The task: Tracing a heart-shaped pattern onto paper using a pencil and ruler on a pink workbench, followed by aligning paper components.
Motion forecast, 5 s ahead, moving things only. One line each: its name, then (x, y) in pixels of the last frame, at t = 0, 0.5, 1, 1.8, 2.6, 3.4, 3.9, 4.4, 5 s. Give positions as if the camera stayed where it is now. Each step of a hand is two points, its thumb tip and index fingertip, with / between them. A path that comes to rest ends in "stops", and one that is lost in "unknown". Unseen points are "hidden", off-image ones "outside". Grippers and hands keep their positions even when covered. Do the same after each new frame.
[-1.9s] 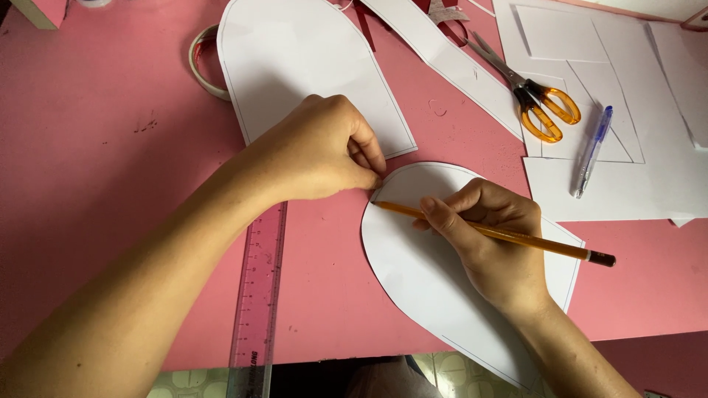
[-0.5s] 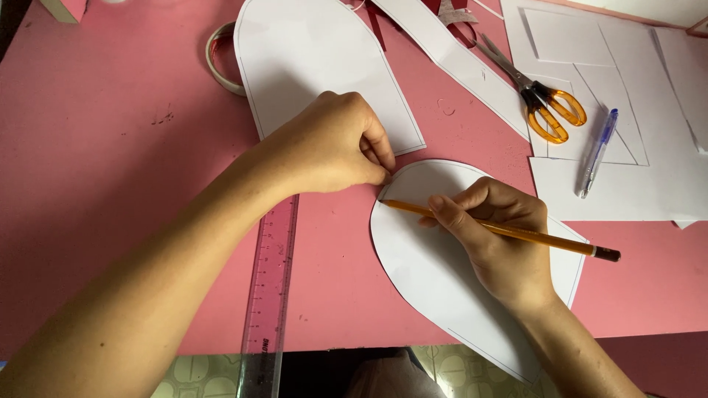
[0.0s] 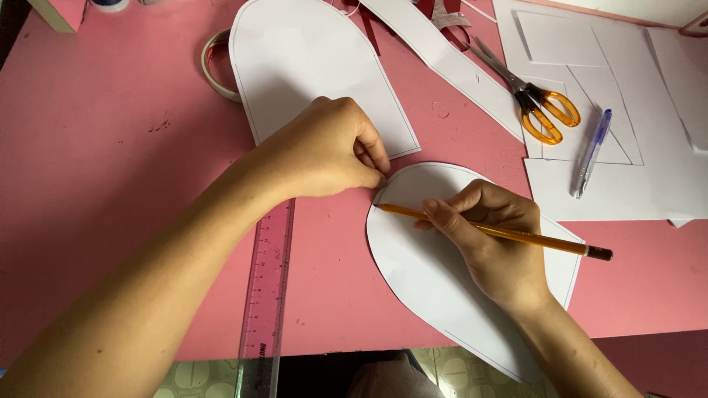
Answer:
yellow pencil: (494, 231) (494, 231) (494, 235) (493, 236) (493, 237) (495, 236) (496, 237) (498, 238) (536, 220)
right hand: (412, 202)/(424, 216) (413, 201)/(423, 218) (411, 210)/(424, 223) (413, 215)/(426, 228) (414, 219)/(429, 231) (414, 222)/(431, 236) (415, 222)/(433, 240) (417, 226)/(437, 246) (499, 160)/(483, 196)

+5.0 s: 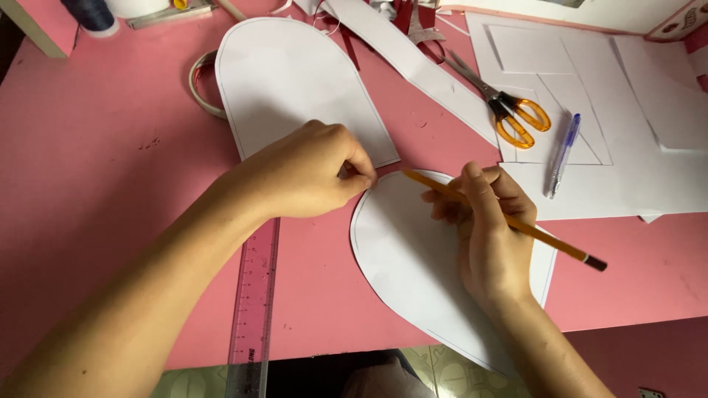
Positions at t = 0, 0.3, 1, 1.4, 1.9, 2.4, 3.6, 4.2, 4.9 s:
yellow pencil: (504, 219) (529, 225) (460, 191) (460, 188) (460, 192) stops
white arch-shaped paper pattern: (450, 264) (443, 257) stops
left hand: (358, 184)/(370, 192) (366, 165)/(386, 163) (351, 182)/(365, 159) (351, 184)/(366, 162) stops
right hand: (468, 164)/(456, 198) (532, 162)/(498, 173) (376, 175)/(397, 194) (370, 175)/(392, 194) (374, 176)/(392, 197) (375, 181)/(390, 199) (371, 187)/(388, 207) (371, 188)/(387, 206) (375, 193)/(394, 214)

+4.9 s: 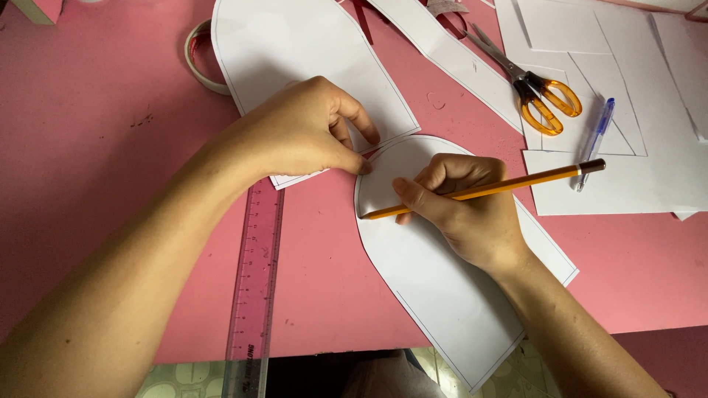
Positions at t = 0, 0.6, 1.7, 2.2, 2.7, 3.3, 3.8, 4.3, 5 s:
yellow pencil: (483, 190) (482, 190) (496, 191) (484, 206) (486, 208) stops
right hand: (386, 183)/(407, 207) (388, 183)/(409, 207) (403, 181)/(426, 201) (394, 194)/(418, 217) (397, 195)/(421, 222) (397, 201)/(422, 225) (397, 202)/(425, 228) (404, 201)/(440, 231) (405, 205)/(442, 235)

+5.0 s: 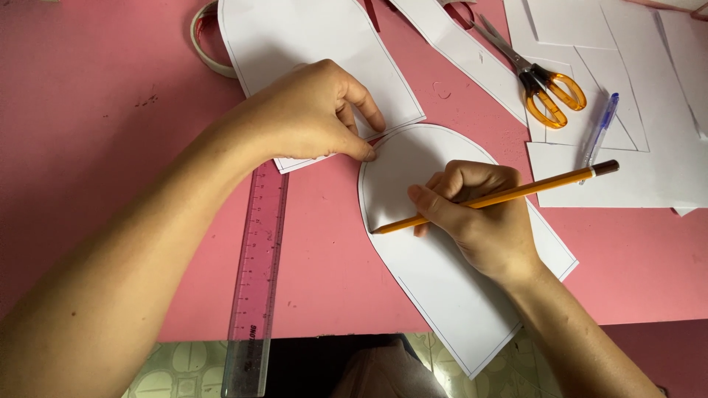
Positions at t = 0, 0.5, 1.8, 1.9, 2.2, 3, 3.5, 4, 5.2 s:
yellow pencil: (494, 199) (499, 199) (504, 222) (506, 220) (509, 221) (513, 223) (512, 223) (516, 223) (687, 167)
white arch-shaped paper pattern: (457, 239) (457, 239) (457, 239) (457, 239) (457, 239) (457, 239) (457, 239) (457, 239) (488, 255)
left hand: (368, 159)/(380, 140) (370, 159)/(381, 140) (369, 160)/(380, 139) (369, 160)/(381, 141) (368, 161)/(380, 141) (369, 161)/(381, 141) (369, 161)/(380, 140) (369, 159)/(380, 138) (479, 207)/(474, 119)
right hand: (410, 191)/(446, 221) (415, 198)/(461, 225) (422, 212)/(453, 237) (423, 213)/(457, 239) (425, 214)/(468, 240) (429, 218)/(473, 244) (426, 217)/(468, 247) (433, 221)/(480, 253) (695, 139)/outside

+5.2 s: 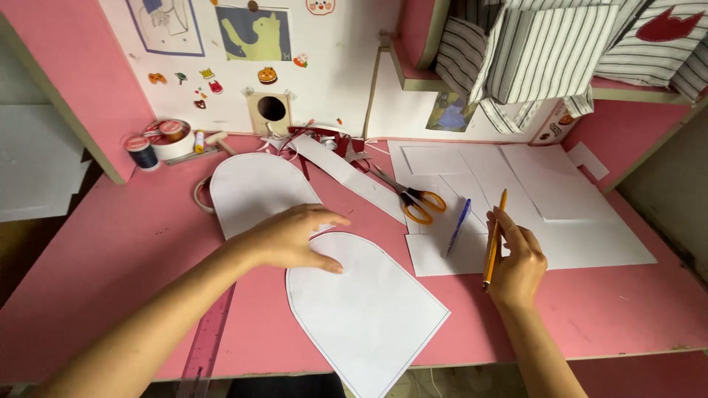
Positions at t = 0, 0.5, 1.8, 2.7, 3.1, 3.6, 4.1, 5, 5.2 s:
yellow pencil: (494, 240) (536, 218) (455, 246) (391, 238) (387, 238) stops
white arch-shaped paper pattern: (364, 308) (366, 313) (387, 309) (379, 310) stops
left hand: (341, 272)/(344, 224) (341, 258)/(341, 239) (318, 290)/(331, 251) (310, 298)/(327, 240) (311, 297)/(329, 248) stops
right hand: (492, 222)/(498, 211) (524, 220)/(517, 219) (402, 219)/(400, 243) (337, 234)/(347, 246) (337, 231)/(349, 249) (336, 240)/(347, 259) stops

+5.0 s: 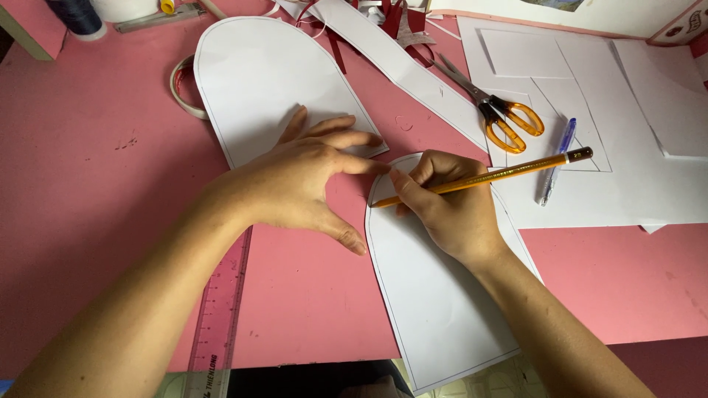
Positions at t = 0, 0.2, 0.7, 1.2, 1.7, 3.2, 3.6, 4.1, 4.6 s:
left hand: (361, 260)/(382, 184) (363, 259)/(383, 177) (363, 260)/(383, 176) (361, 260)/(382, 182) (362, 257)/(382, 180) (366, 252)/(378, 174) (376, 262)/(387, 165) unknown
right hand: (392, 171)/(413, 200) (393, 176)/(411, 201) (392, 179)/(410, 205) (393, 171)/(414, 200) (396, 164)/(418, 194) (401, 163)/(418, 189) (395, 168)/(406, 183) (390, 171)/(403, 187) (384, 175)/(397, 191)

